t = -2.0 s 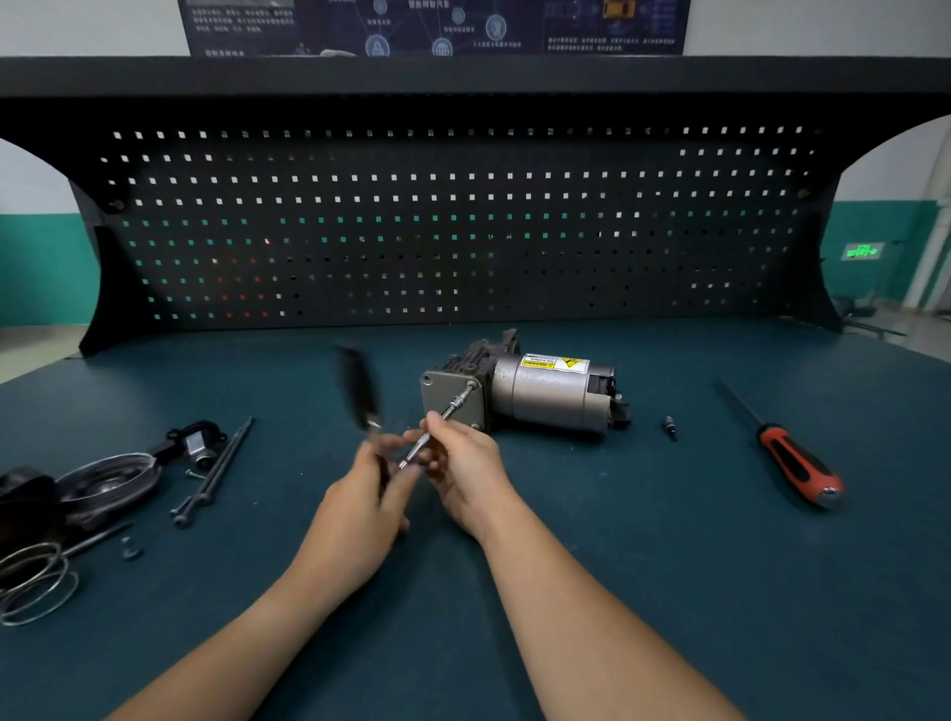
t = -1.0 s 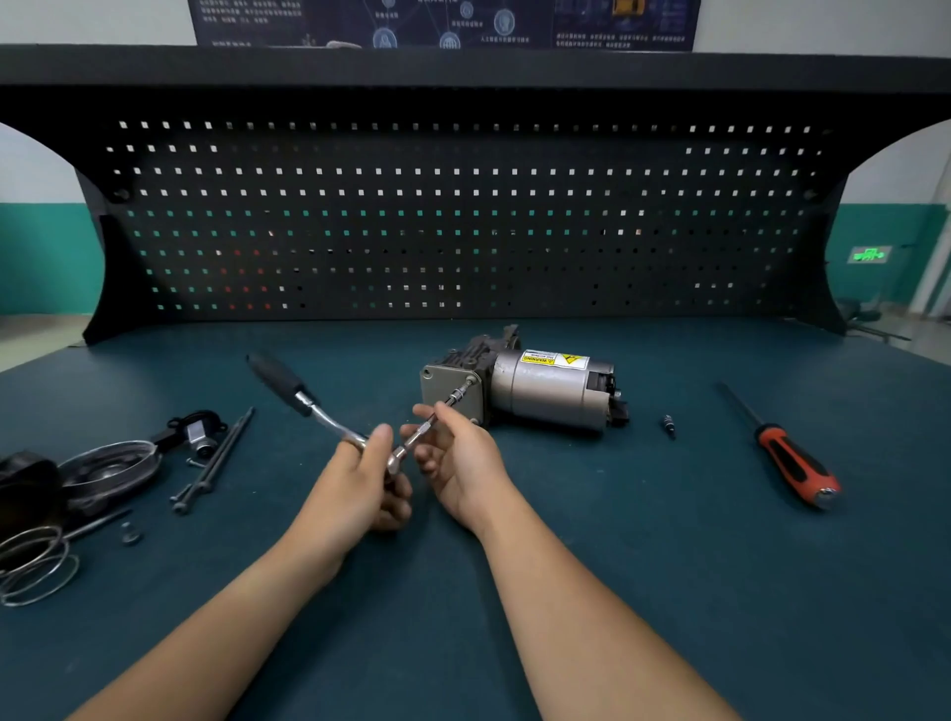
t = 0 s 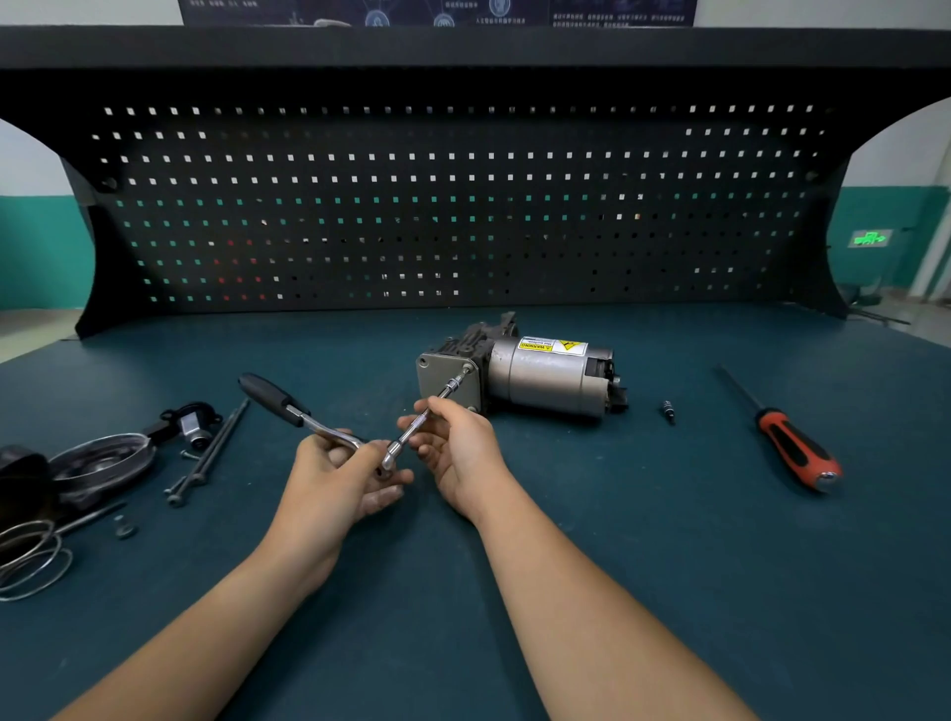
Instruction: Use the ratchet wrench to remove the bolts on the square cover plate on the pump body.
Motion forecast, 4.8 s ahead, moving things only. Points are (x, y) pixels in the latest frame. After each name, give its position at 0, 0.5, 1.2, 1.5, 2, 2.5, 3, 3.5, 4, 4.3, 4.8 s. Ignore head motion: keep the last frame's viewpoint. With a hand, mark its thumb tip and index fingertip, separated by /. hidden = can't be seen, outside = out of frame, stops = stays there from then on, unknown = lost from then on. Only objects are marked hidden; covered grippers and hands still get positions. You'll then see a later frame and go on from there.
ratchet wrench with extension bar: (330, 433) (358, 405) (329, 416) (424, 439) (359, 413) (345, 406) (336, 421) (391, 422) (408, 466) (338, 428) (328, 430)
left hand: (385, 437)/(368, 440) (377, 430)/(362, 398) (364, 425)/(326, 397) (388, 451)/(414, 395) (393, 452)/(376, 409) (391, 445)/(381, 431) (389, 434)/(376, 426) (405, 453)/(399, 428) (401, 475)/(408, 424) (397, 439)/(391, 426) (382, 428)/(386, 443)

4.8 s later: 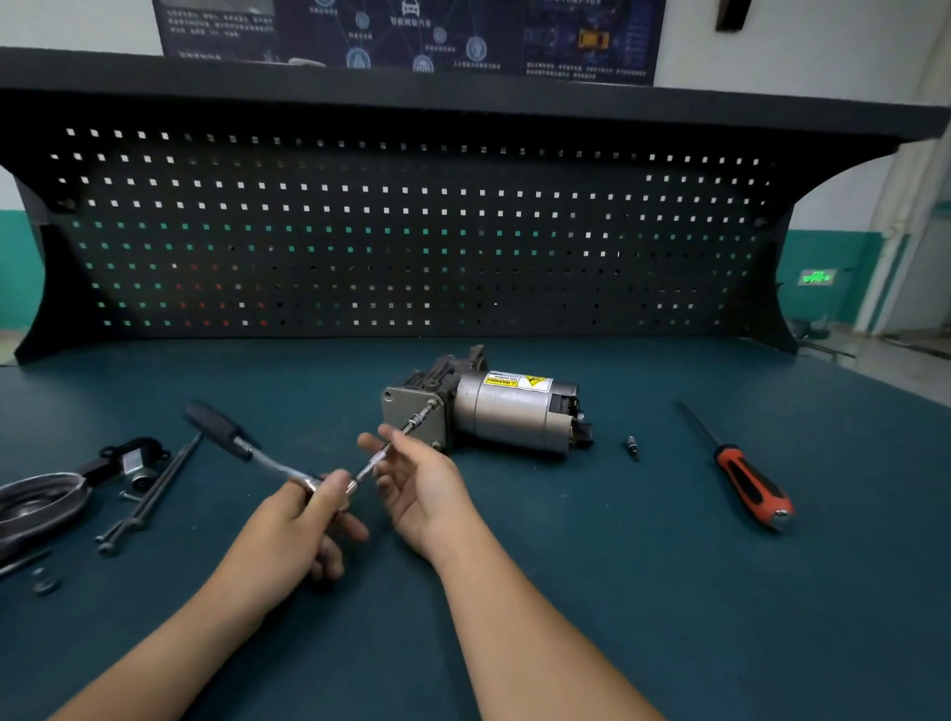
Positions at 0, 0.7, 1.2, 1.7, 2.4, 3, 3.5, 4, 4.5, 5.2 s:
ratchet wrench with extension bar: (282, 470) (306, 469) (307, 470) (291, 473) (351, 471) (300, 464) (300, 464) (352, 467) (287, 460) (288, 471)
left hand: (340, 468)/(345, 483) (357, 491)/(350, 475) (357, 485)/(348, 486) (347, 481)/(343, 494) (363, 493)/(345, 470) (350, 481)/(338, 503) (350, 479)/(339, 501) (370, 489)/(345, 480) (339, 472)/(340, 481) (341, 459)/(354, 480)

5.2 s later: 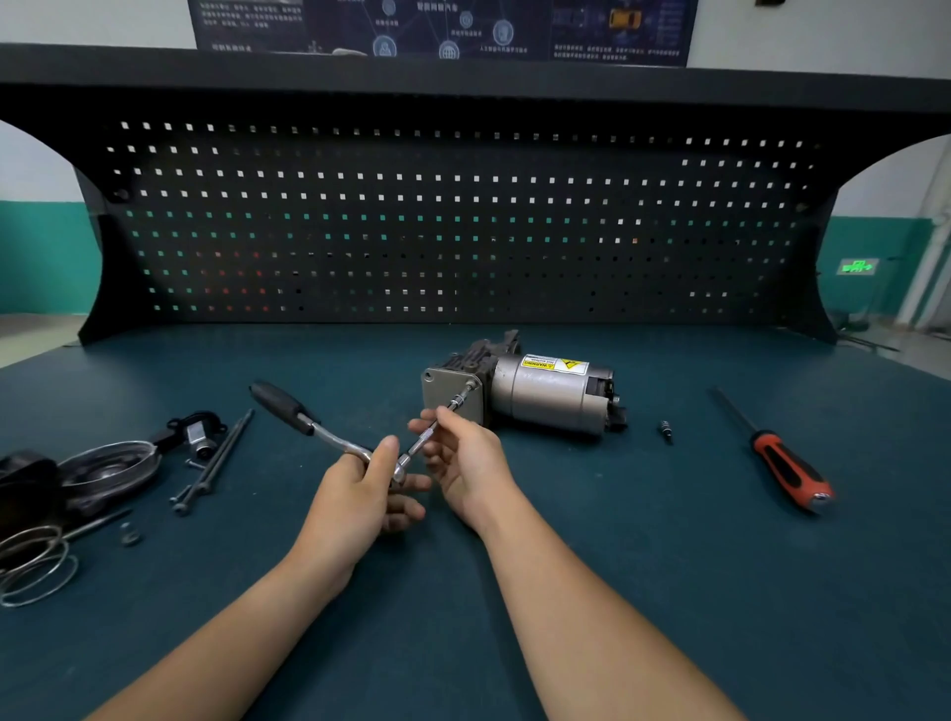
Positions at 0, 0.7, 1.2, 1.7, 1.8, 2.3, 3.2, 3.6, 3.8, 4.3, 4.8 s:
ratchet wrench with extension bar: (340, 443) (337, 438) (446, 497) (347, 443) (378, 439) (357, 430) (352, 439) (416, 469) (357, 439) (420, 493) (310, 428)
left hand: (390, 433)/(402, 454) (380, 423)/(399, 462) (429, 489)/(437, 429) (397, 437)/(409, 459) (414, 454)/(408, 443) (399, 429)/(404, 443) (393, 434)/(407, 447) (425, 464)/(425, 429) (392, 434)/(395, 431) (417, 470)/(428, 425) (345, 439)/(363, 441)
right hand: (433, 412)/(420, 417) (438, 412)/(422, 412) (436, 413)/(424, 415) (434, 416)/(425, 412) (433, 416)/(426, 413) (432, 411)/(424, 407) (431, 411)/(424, 408) (428, 411)/(424, 409) (432, 413)/(425, 411) (430, 413)/(426, 409) (464, 402)/(447, 409)

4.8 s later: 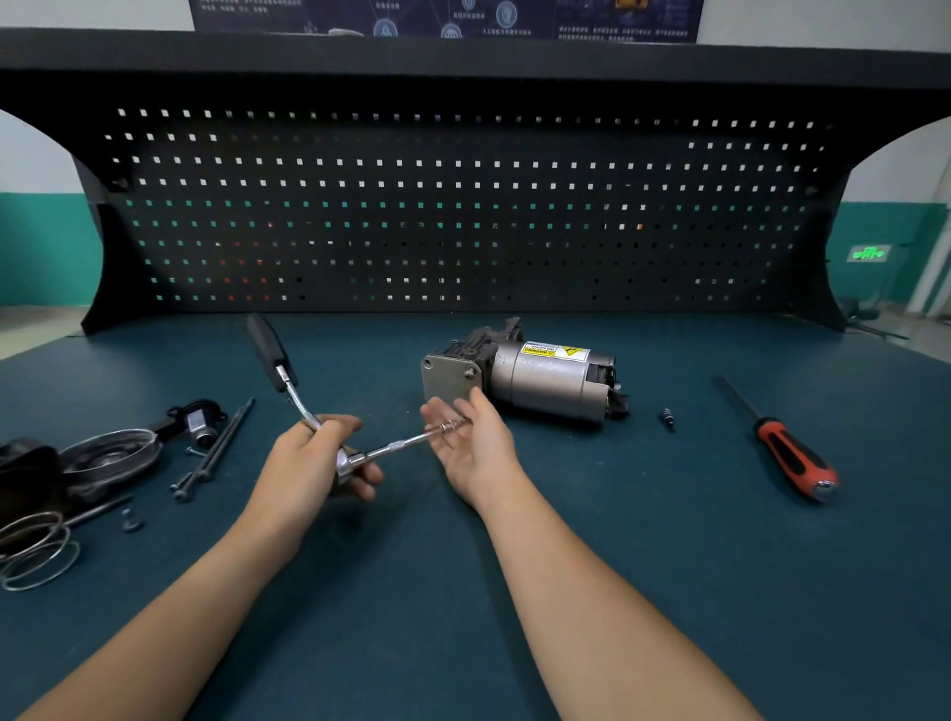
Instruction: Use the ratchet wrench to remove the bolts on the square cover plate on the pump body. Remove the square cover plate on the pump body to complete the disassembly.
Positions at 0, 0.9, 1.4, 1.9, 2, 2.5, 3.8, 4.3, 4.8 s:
ratchet wrench with extension bar: (308, 415) (333, 452) (410, 487) stops
pump body with silver motor and square cover plate: (523, 376) (523, 376) (523, 376) (523, 376) (523, 376) (523, 376) (520, 378) (516, 377) (489, 399)
short cover plate bolt: (470, 373) (465, 375) (394, 417) (305, 470) (278, 486) hidden hidden hidden (98, 522)
left hand: (343, 426)/(361, 428) (359, 477)/(340, 501) (342, 425)/(340, 437) (315, 465)/(328, 463) (276, 470)/(288, 468) (93, 473)/(110, 464) (354, 420)/(364, 406) (451, 399)/(457, 402) (430, 401)/(433, 411)
right hand: (463, 389)/(446, 396) (461, 368)/(453, 378) (423, 390)/(415, 394) (328, 467)/(320, 482) (324, 463)/(319, 474) (315, 505)/(311, 517) (594, 406)/(599, 402) (580, 407)/(606, 435) (530, 381)/(541, 365)

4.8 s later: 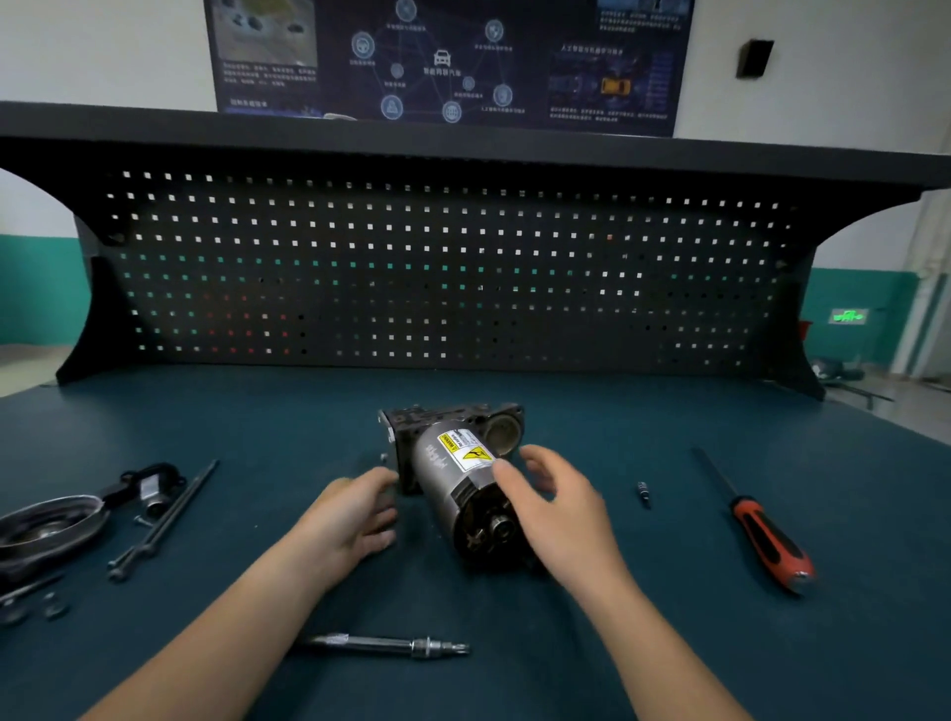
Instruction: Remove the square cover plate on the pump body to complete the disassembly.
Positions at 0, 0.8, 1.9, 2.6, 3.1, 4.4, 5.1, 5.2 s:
pump body with silver motor and square cover plate: (458, 471) (457, 474) (469, 454) (506, 448) (507, 447) (518, 467) (449, 444) (443, 444)
left hand: (396, 472)/(398, 483) (435, 454)/(441, 520) (498, 445)/(477, 468) (484, 515)/(480, 419) (489, 518)/(481, 436) (519, 508)/(502, 424) (429, 447)/(416, 392) (392, 424)/(376, 401)
right hand: (494, 459)/(509, 439) (456, 477)/(468, 487) (477, 441)/(460, 479) (671, 376)/(655, 372) (580, 350)/(586, 388) (598, 435)/(593, 451) (520, 468)/(536, 464) (527, 485)/(542, 482)

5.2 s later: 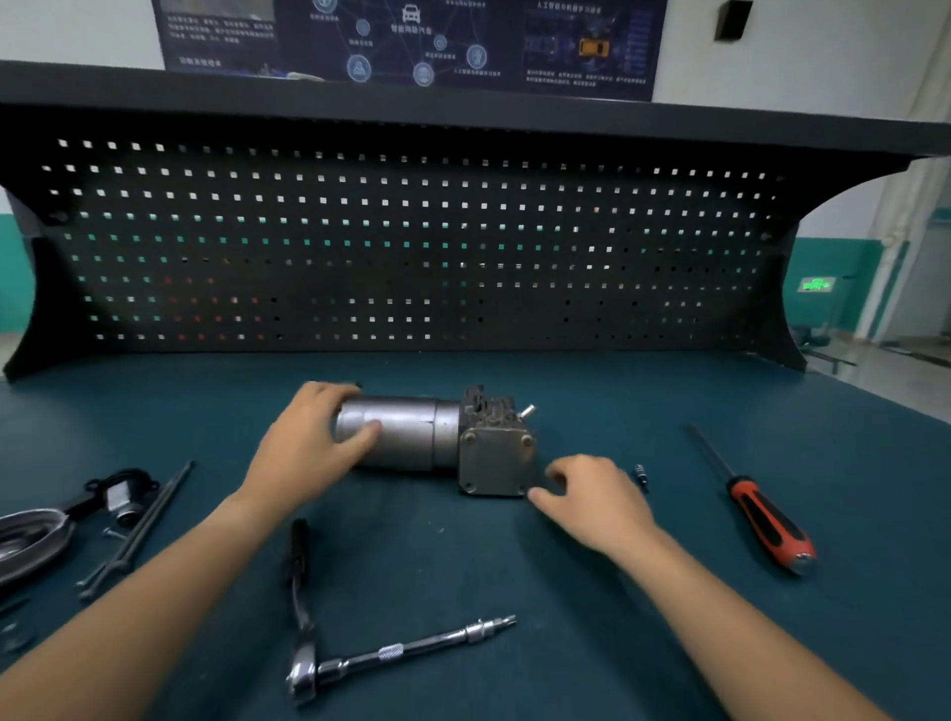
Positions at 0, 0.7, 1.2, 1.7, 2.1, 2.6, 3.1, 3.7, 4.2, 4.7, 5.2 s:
ratchet wrench with extension bar: (302, 620) (340, 534) (363, 590) (377, 585) (395, 573) (499, 573) (418, 548) (323, 550) (350, 521) (407, 550) (254, 536)
left hand: (380, 418)/(361, 394) (294, 465)/(277, 492) (324, 483)/(318, 524) (332, 491)/(328, 530) (330, 452)/(364, 497) (481, 444)/(476, 502) (333, 409)/(352, 434) (242, 417)/(251, 466) (267, 424)/(333, 409) (343, 461)/(392, 420) (204, 454)/(233, 474)
right hand: (523, 477)/(538, 471) (451, 464)/(432, 462) (461, 457)/(439, 461) (454, 458)/(441, 451) (463, 450)/(443, 457) (507, 434)/(483, 459) (511, 458)/(513, 424) (441, 463)/(424, 471) (447, 454)/(435, 457) (523, 463)/(525, 420) (459, 471)/(466, 452)

